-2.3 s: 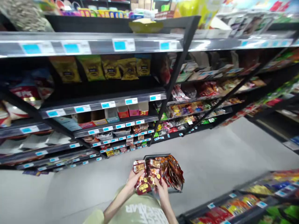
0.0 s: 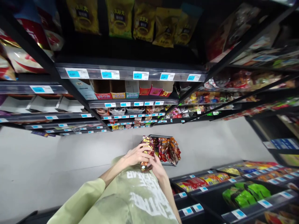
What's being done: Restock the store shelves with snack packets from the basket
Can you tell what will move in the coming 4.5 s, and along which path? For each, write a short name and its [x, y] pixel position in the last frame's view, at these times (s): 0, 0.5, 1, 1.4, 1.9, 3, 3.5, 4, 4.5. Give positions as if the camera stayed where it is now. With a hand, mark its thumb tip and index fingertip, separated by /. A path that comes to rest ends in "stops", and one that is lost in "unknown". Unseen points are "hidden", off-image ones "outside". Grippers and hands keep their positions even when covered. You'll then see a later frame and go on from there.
bunch of dark red snack packets: [147, 152] [150, 148] [148, 146] [149, 146] [146, 145] [147, 150] [151, 148] stops
left hand: [148, 161]/[152, 163] [142, 150]/[147, 141] [144, 143]/[142, 136] [146, 147]/[143, 136] [147, 148]/[144, 137] [143, 157]/[144, 141] [145, 152]/[142, 138] [147, 150]/[145, 142] [145, 143]/[144, 137]
right hand: [152, 155]/[149, 150] [151, 152]/[153, 145] [150, 151]/[149, 147] [155, 150]/[156, 146] [164, 150]/[165, 147] [153, 151]/[152, 151] [159, 152]/[165, 147] [149, 152]/[153, 148] [150, 151]/[152, 149]

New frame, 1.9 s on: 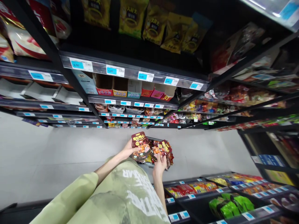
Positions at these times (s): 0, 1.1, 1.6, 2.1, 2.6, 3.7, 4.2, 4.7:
bunch of dark red snack packets: [142, 146] [142, 151] [146, 150] [144, 147] [145, 149] [140, 147] [141, 146] [122, 142]
left hand: [142, 149]/[140, 138] [137, 158]/[140, 142] [139, 153]/[138, 138] [142, 151]/[140, 143] [141, 144]/[140, 137] [139, 144]/[137, 135] [138, 141]/[139, 135] [124, 137]/[126, 136]
right hand: [158, 153]/[160, 151] [147, 153]/[147, 152] [153, 155]/[159, 150] [144, 153]/[148, 150] [145, 152]/[146, 151] [159, 153]/[159, 151] [144, 150]/[144, 153] [139, 158]/[135, 154]

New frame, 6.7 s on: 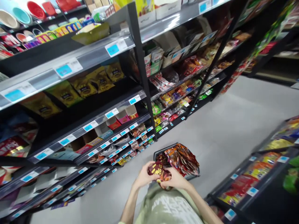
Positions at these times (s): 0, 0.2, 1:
bunch of dark red snack packets: [160, 173] [162, 179] [142, 150]
left hand: [161, 177]/[157, 165] [161, 188]/[160, 175] [141, 151]/[141, 147]
right hand: [162, 184]/[161, 177] [163, 191]/[165, 184] [146, 154]/[150, 152]

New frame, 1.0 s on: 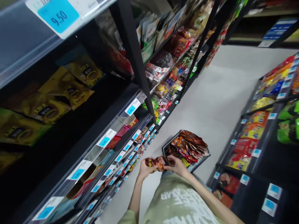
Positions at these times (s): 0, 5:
left hand: [158, 166]/[155, 160] [147, 143]/[148, 139]
right hand: [165, 168]/[166, 161] [193, 172]/[190, 169]

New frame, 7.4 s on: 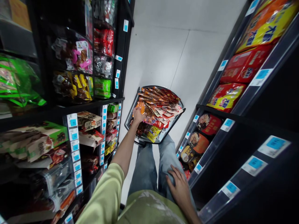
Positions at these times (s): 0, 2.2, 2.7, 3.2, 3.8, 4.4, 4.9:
right hand: [168, 177]/[167, 172] outside outside outside outside outside outside

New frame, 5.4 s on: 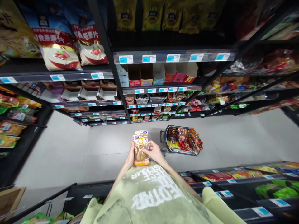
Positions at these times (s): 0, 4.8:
bunch of orange and white snack packets: [141, 149] [139, 100]
left hand: [133, 142]/[141, 142] [134, 111]/[133, 108]
right hand: [142, 150]/[146, 147] [141, 102]/[141, 99]

